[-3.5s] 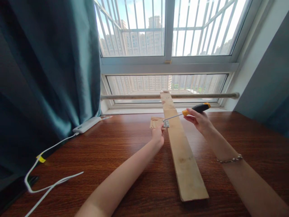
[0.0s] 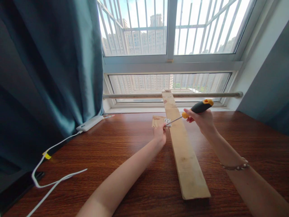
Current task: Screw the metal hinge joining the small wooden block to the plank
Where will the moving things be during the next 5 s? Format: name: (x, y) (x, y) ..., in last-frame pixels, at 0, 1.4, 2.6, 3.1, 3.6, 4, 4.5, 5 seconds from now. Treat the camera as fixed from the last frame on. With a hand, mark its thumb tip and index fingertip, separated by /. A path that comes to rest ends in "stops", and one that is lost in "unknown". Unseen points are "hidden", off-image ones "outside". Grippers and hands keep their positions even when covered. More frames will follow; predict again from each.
right hand: (184, 110)/(187, 113) (183, 112)/(186, 110) (186, 109)/(189, 110) (183, 112)/(186, 110) (183, 112)/(186, 109) (187, 108)/(190, 113) (190, 108)/(193, 112) (184, 113)/(186, 107)

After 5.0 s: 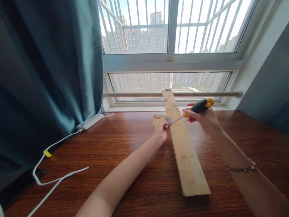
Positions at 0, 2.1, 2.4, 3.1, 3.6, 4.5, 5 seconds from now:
right hand: (185, 112)/(187, 106) (190, 128)/(193, 128) (190, 128)/(193, 125) (189, 121)/(195, 115) (170, 119)/(170, 119) (176, 110)/(177, 112) (167, 119)/(166, 117)

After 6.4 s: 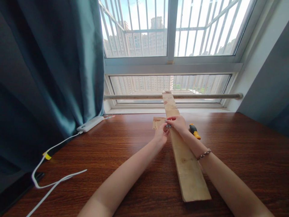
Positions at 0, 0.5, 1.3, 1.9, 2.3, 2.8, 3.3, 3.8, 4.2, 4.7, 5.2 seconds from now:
right hand: (166, 121)/(167, 120) (166, 121)/(167, 120) (168, 120)/(167, 119) (166, 121)/(165, 120) (172, 114)/(173, 114) (170, 126)/(171, 125) (169, 126)/(170, 126) (169, 126)/(170, 126) (168, 122)/(170, 122) (167, 120)/(170, 121) (164, 126)/(166, 125)

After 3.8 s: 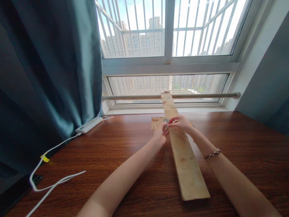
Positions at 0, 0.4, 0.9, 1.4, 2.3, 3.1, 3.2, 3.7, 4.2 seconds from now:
left hand: (166, 123)/(166, 123) (166, 123)/(166, 121) (166, 124)/(165, 122) (164, 122)/(163, 122) (165, 121)/(165, 120) (164, 119)/(162, 118) (164, 120)/(162, 118) (163, 118)/(162, 118) (166, 117)/(167, 118)
right hand: (168, 126)/(169, 125) (167, 121)/(169, 122) (165, 120)/(168, 121) (163, 126)/(164, 125) (163, 125)/(165, 125) (165, 120)/(167, 120) (167, 118)/(169, 119) (168, 117)/(171, 119) (165, 118)/(170, 123)

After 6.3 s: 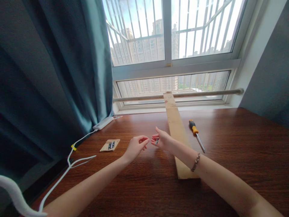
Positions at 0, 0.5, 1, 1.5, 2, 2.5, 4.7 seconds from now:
bunch of small metal screws: (156, 140) hidden hidden hidden hidden hidden (120, 145)
left hand: (151, 140)/(152, 142) (157, 143)/(158, 145) (156, 142)/(152, 146) (150, 144)/(148, 146) (121, 142)/(122, 144) (120, 142)/(122, 144) unknown
right hand: (157, 128)/(154, 133) (153, 128)/(146, 136) (147, 133)/(148, 131) (143, 137)/(147, 135) (147, 129)/(145, 130) (150, 128)/(145, 133) (173, 146)/(171, 148)

